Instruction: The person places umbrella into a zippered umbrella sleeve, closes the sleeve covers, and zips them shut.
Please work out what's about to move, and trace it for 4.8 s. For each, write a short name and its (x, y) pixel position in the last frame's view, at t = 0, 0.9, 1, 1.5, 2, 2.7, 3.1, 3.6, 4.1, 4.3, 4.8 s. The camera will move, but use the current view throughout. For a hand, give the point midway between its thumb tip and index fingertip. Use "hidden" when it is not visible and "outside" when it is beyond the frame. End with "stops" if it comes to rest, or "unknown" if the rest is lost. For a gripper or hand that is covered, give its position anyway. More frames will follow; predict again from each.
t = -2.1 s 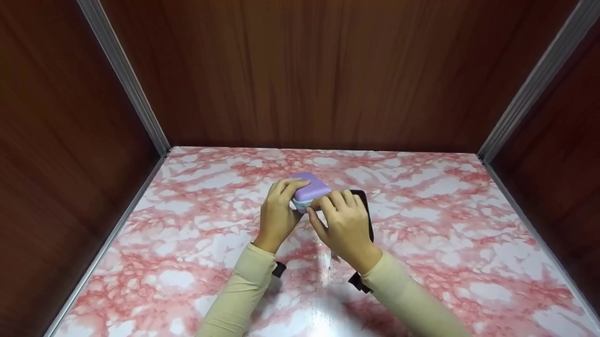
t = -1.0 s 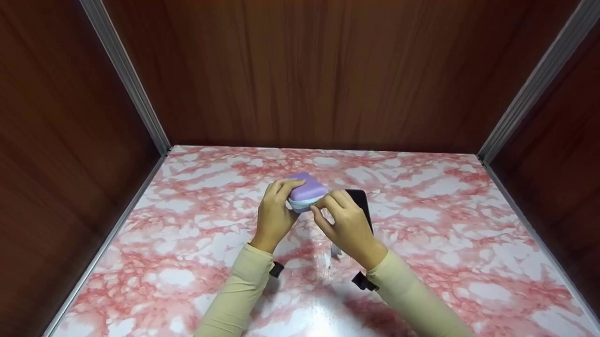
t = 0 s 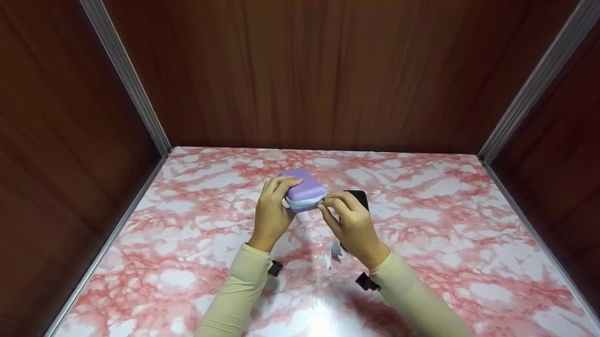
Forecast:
purple zippered hard case: (303, 190) (304, 190) (304, 190) (304, 190) (305, 191) (308, 202) (312, 197) (316, 196) (316, 194) (317, 194) (318, 188)
left hand: (304, 188) (304, 189) (304, 189) (304, 189) (309, 189) (310, 200) (303, 190) stops
right hand: (325, 203) (335, 203) (335, 202) (337, 202) (334, 198) (329, 195) (335, 194) (336, 193) (337, 192) (336, 193) (326, 197)

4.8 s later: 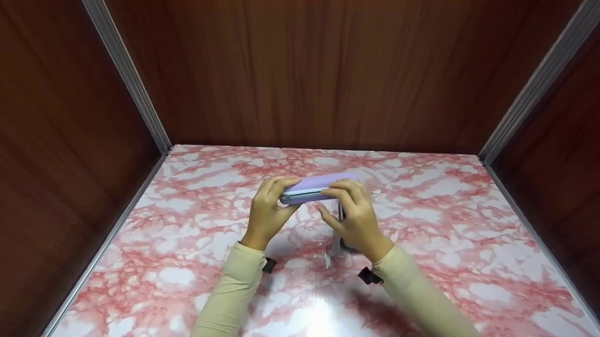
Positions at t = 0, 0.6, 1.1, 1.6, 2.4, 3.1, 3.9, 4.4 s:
right hand: (326, 196) (300, 202) (301, 200) (305, 198) (311, 195) (320, 192) (334, 188) (343, 187)

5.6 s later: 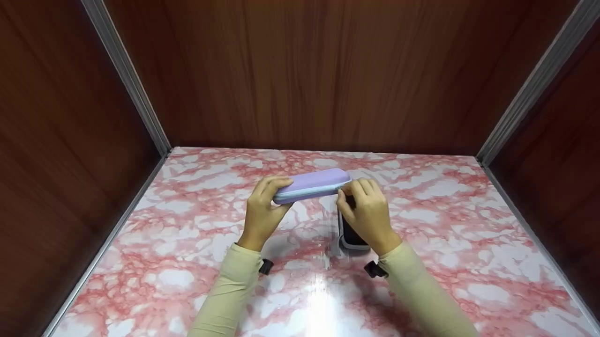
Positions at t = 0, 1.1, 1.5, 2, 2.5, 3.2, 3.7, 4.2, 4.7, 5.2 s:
purple zippered hard case: (312, 185) (313, 184) (312, 184) (311, 184) (310, 183) (308, 183) (309, 187) (313, 191) (318, 193) (320, 196)
left hand: (298, 187) (300, 186) (299, 186) (299, 186) (296, 184) (292, 183) (296, 186) (300, 187) (313, 188) (319, 192)
right hand: (348, 189) (345, 188) (349, 190) (354, 187) (356, 188) (357, 186) (345, 182) (344, 189) (341, 193) (334, 196)

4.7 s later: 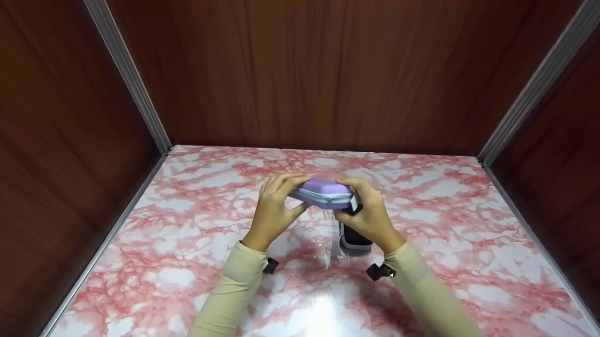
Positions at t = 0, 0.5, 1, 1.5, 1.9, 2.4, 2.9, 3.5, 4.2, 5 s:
purple zippered hard case: (320, 193) (321, 196) (318, 195) (313, 189) stops
right hand: (343, 193) (336, 196) (332, 197) (321, 206) (323, 202) (332, 198) (333, 198) (334, 201) (339, 197) (341, 195)

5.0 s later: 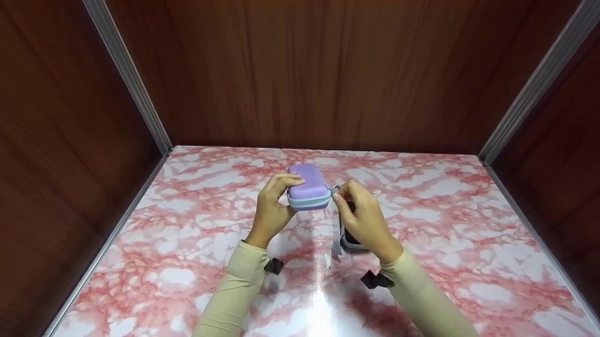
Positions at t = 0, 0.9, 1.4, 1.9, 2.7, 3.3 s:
purple zippered hard case: (308, 186) (315, 193) (320, 196) (322, 195) (311, 205) (306, 212)
left hand: (308, 189) (316, 199) (321, 200) (309, 192) (303, 197) (301, 205)
right hand: (341, 194) (340, 179) (339, 181) (342, 181) (328, 198) (320, 214)

